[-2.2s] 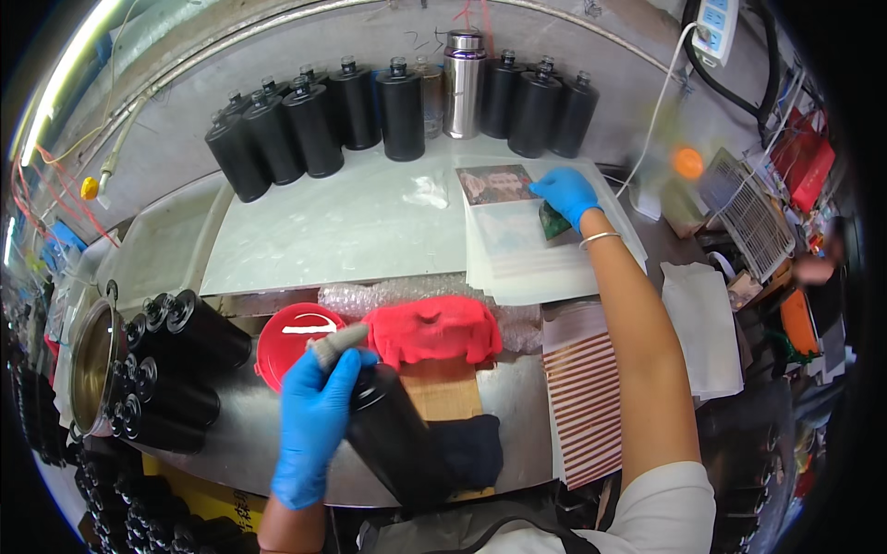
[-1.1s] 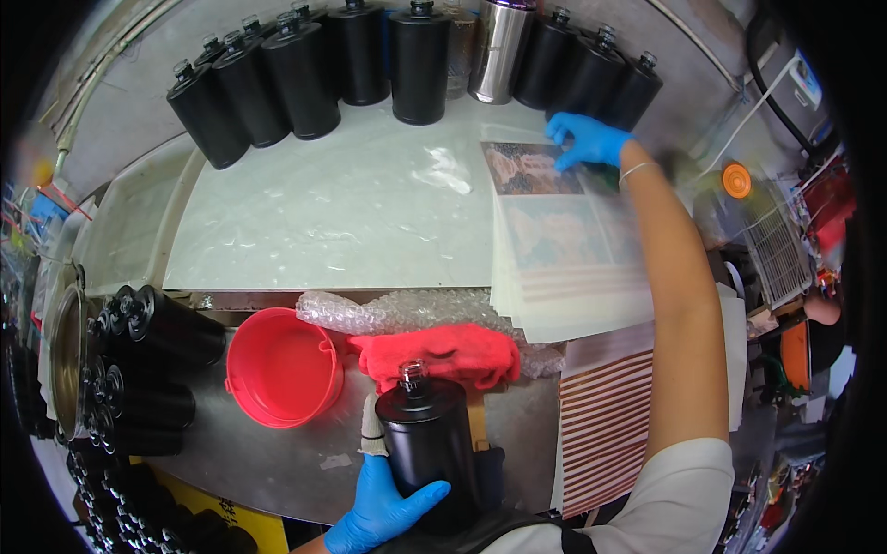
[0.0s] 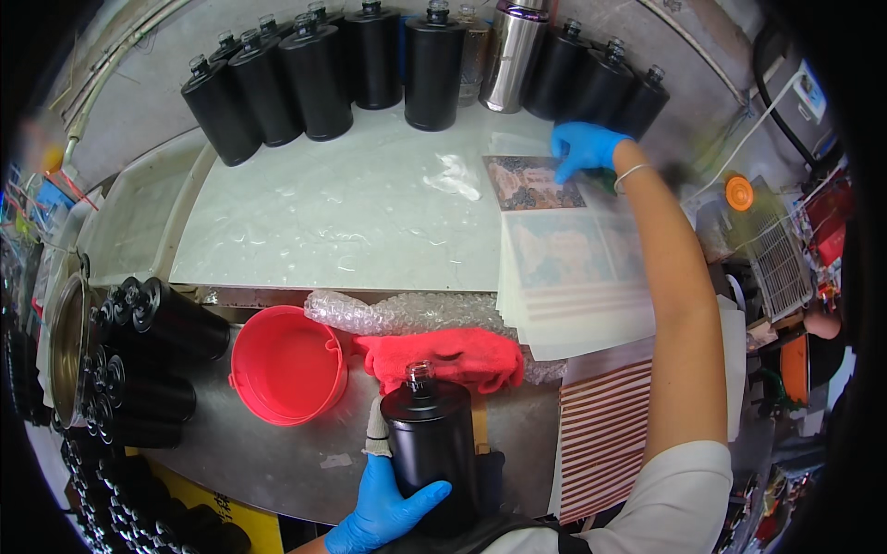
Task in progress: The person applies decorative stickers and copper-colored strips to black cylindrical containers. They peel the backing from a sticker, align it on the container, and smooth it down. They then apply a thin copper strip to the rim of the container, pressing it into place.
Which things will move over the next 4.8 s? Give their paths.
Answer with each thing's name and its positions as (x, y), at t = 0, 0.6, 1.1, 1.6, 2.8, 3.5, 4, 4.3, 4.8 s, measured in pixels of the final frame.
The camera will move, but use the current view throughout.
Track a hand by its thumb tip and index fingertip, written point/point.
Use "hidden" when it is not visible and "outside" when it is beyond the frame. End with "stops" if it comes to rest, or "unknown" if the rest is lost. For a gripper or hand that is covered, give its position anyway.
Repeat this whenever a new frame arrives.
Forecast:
black cylindrical bottle: hidden (440, 438) (450, 443) (454, 418) (442, 440) stops
ornate black and copper label sticker: (534, 183) (528, 158) (571, 171) (529, 537) (446, 472) (446, 454) (446, 453) (442, 450) (440, 441)
green squeegee card: (601, 180) (576, 180) (625, 239) (609, 533) (535, 471) (510, 469) (510, 473) (519, 499) (519, 527)
right hand: (564, 181)/(563, 153) (547, 143)/(556, 144) (594, 139)/(579, 111) (555, 497)/(546, 480) (494, 418)/(490, 417) (492, 396)/(488, 397) (482, 409)/(479, 413) (476, 454)/(478, 448) (478, 497)/(482, 492)

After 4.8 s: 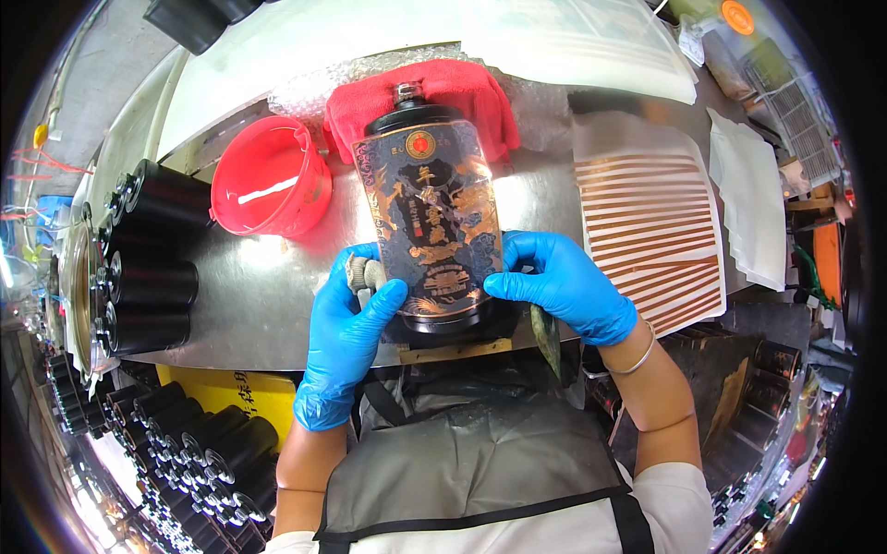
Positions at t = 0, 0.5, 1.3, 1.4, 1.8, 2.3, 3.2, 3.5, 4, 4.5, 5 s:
green squeegee card: (546, 337) (544, 337) (531, 310) (505, 292) (535, 281) (553, 293) (528, 302) (518, 306) (521, 327) (539, 323) (549, 321)
left hand: (402, 283)/(389, 251) (399, 284)/(387, 250) (407, 282)/(365, 206) (425, 259)/(409, 184) (387, 214)/(378, 155) (400, 278)/(392, 216) (408, 292)/(376, 229) (407, 291)/(372, 225) (392, 221)/(376, 184) (411, 290)/(379, 229) (413, 320)/(380, 249)
right hand: (484, 287)/(492, 287) (483, 296)/(498, 295) (463, 248)/(477, 182) (443, 199)/(463, 154) (462, 226)/(441, 179) (488, 287)/(461, 199) (449, 253)/(473, 160) (455, 248)/(467, 169) (450, 253)/(466, 177) (462, 265)/(470, 173) (470, 280)/(471, 173)

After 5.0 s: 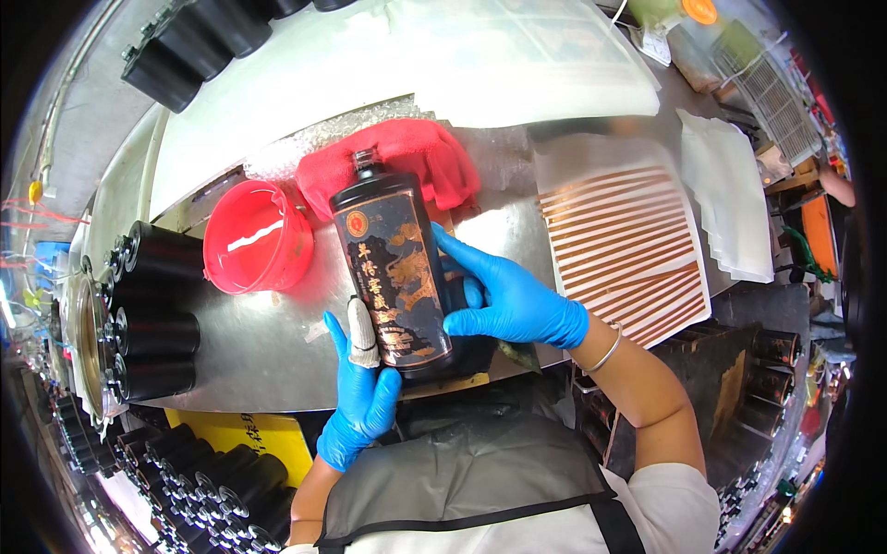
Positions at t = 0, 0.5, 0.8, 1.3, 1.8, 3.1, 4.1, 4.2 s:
ornate black and copper label sticker: (392, 280) (396, 282) (403, 284) (403, 278) (424, 269) (427, 274) (399, 273) (400, 273)
green squeegee card: (518, 355) (466, 314) (469, 293) (510, 283) (546, 275) (400, 219) (484, 354) (488, 363)
left hand: (395, 362)/(361, 299) (347, 261)/(349, 225) (355, 251)/(337, 203) (391, 328)/(366, 266) (422, 357)/(358, 282) (411, 363)/(364, 295) (399, 358)/(361, 322) (400, 359)/(366, 327)
right hand: (440, 325)/(437, 221) (414, 221)/(414, 197) (410, 187)/(406, 207) (433, 312)/(432, 230) (551, 194)/(517, 231) (392, 261)/(401, 254) (508, 367)/(494, 364) (510, 364)/(500, 356)

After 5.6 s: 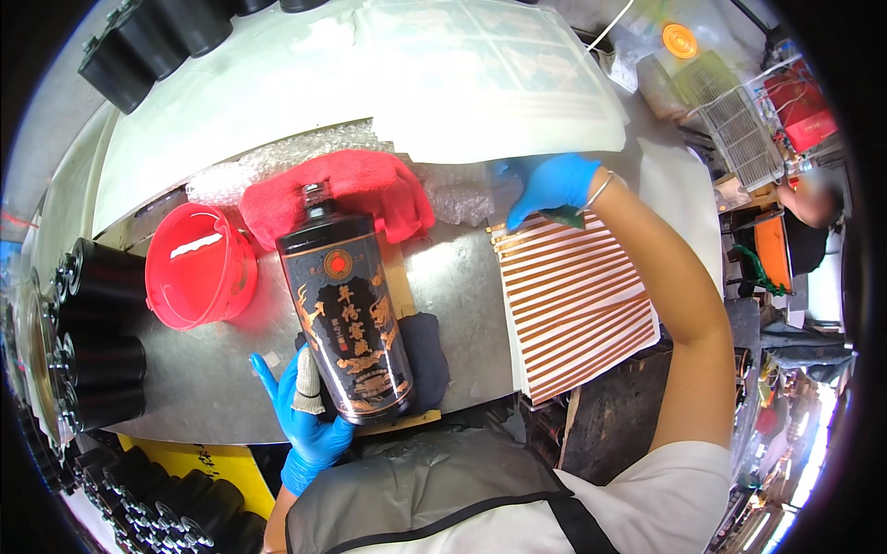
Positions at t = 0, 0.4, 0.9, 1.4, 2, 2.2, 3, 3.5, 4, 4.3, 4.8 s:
ornate black and copper label sticker: (349, 325) (353, 321) (360, 316) (400, 342) (400, 342) (400, 342) (408, 339) (389, 306) (371, 329) (368, 317) (356, 323)
green squeegee card: (563, 217) (579, 216) (553, 242) (476, 332) (424, 312) (427, 313) (427, 307) (429, 293) (423, 304) stops
thin copper strip: (543, 223) (550, 221) (542, 219) (353, 297) (340, 248) (345, 247) (354, 251) (348, 240) (333, 243) (341, 244) (332, 243)
left hand: (361, 390)/(316, 346) (358, 389)/(314, 342) (352, 389)/(291, 346) (354, 324)/(241, 228) (293, 251)/(241, 215) (298, 252)/(231, 211) (302, 245)/(305, 244) (354, 309)/(295, 245) (388, 314)/(304, 247) (373, 313)/(299, 239) (391, 321)/(279, 243)
right hand: (513, 229)/(501, 173) (525, 222)/(519, 191) (506, 227)/(497, 219) (371, 311)/(364, 290) (373, 242)/(377, 234) (376, 241)/(380, 233) (379, 240)/(388, 231) (374, 230)/(386, 230) (369, 230)/(375, 229) (374, 230)/(380, 227) (372, 227)/(374, 221)

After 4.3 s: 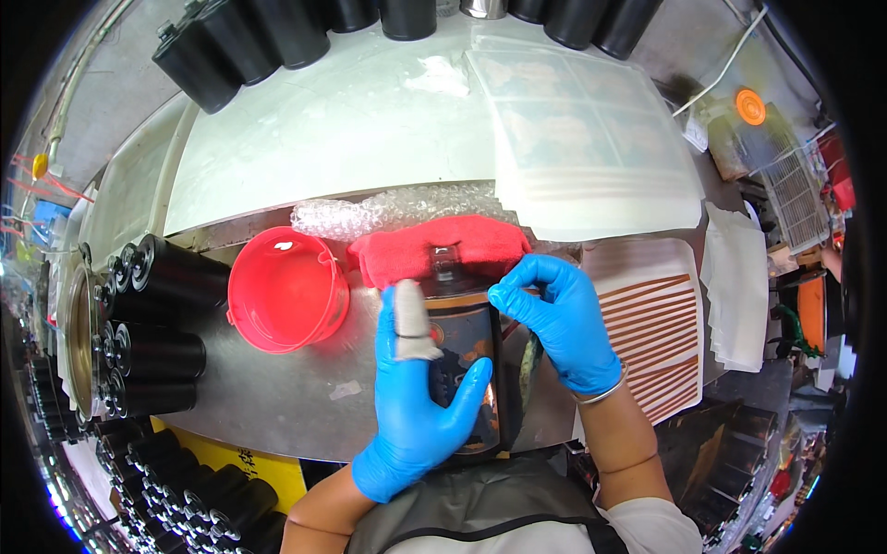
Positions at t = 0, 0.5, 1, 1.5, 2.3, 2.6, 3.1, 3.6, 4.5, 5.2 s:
black cylindrical bottle: (459, 355) (456, 358) (468, 353) (448, 343) (453, 359) (447, 353) (450, 354) (470, 359) (465, 375) (448, 357)
green squeegee card: (529, 366) (527, 363) (524, 363) (527, 369) (517, 374) (526, 366) (507, 369) (517, 397) (518, 417) (494, 265)
thin copper strip: (457, 301) (450, 299) (468, 296) (439, 299) (443, 302) (430, 301) (429, 299) (469, 294) (461, 291) (439, 289)
left hand: (478, 366)/(420, 292) (492, 374)/(393, 289) (488, 371)/(424, 285) (493, 366)/(461, 286) (485, 366)/(407, 284) (487, 363)/(447, 284) (488, 362)/(449, 286) (468, 367)/(413, 286) (460, 334)/(423, 281) (452, 427)/(466, 392)
right hand: (494, 295)/(497, 291) (492, 292)/(493, 284) (493, 292)/(496, 287) (497, 295)/(496, 286) (488, 298)/(491, 292) (496, 287)/(492, 281) (492, 286)/(490, 282) (491, 319)/(494, 321) (520, 332)/(509, 342) (492, 266)/(501, 247)

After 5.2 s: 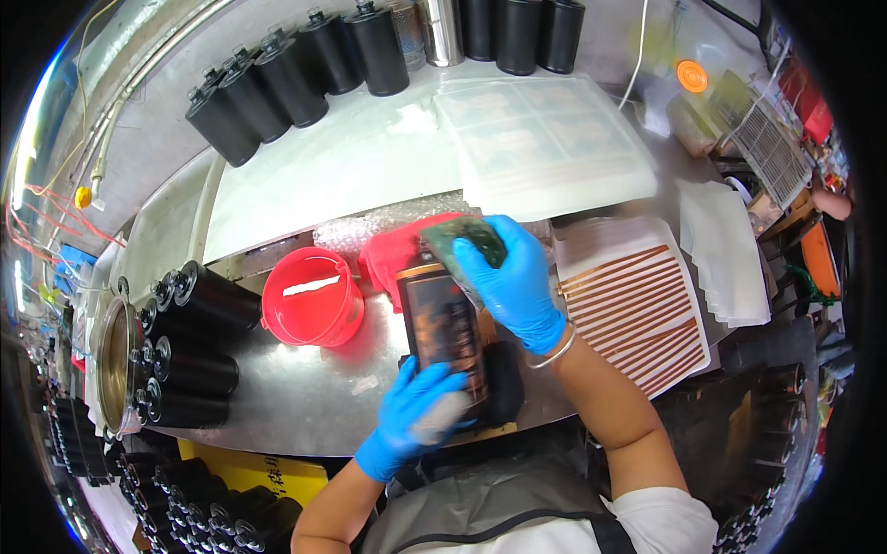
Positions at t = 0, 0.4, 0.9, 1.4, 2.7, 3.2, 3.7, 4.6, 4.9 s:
ornate black and copper label sticker: (441, 337) (414, 331) (455, 339) (471, 335) stops
green squeegee card: (462, 247) (479, 256) (503, 264) hidden hidden (597, 368) (573, 398) (525, 448) (532, 442)
thin copper strip: (614, 263) (614, 263) (614, 263) (614, 263) (595, 278) (562, 295) (516, 352) (473, 410) (474, 411)
left hand: (458, 404)/(462, 363) (448, 407)/(437, 372) (433, 407)/(379, 371) (444, 409)/(408, 362) (447, 408)/(412, 363) (456, 409)/(380, 361) (471, 443)/(408, 379) (436, 418)/(369, 382) (438, 417)/(415, 403)
right hand: (458, 246)/(466, 235) (474, 249)/(479, 240) (526, 238)/(502, 242) (585, 275)/(558, 264) (570, 282)/(564, 275) (542, 342)/(539, 337) (479, 436)/(478, 427) (489, 410)/(496, 404) (492, 406)/(496, 401)

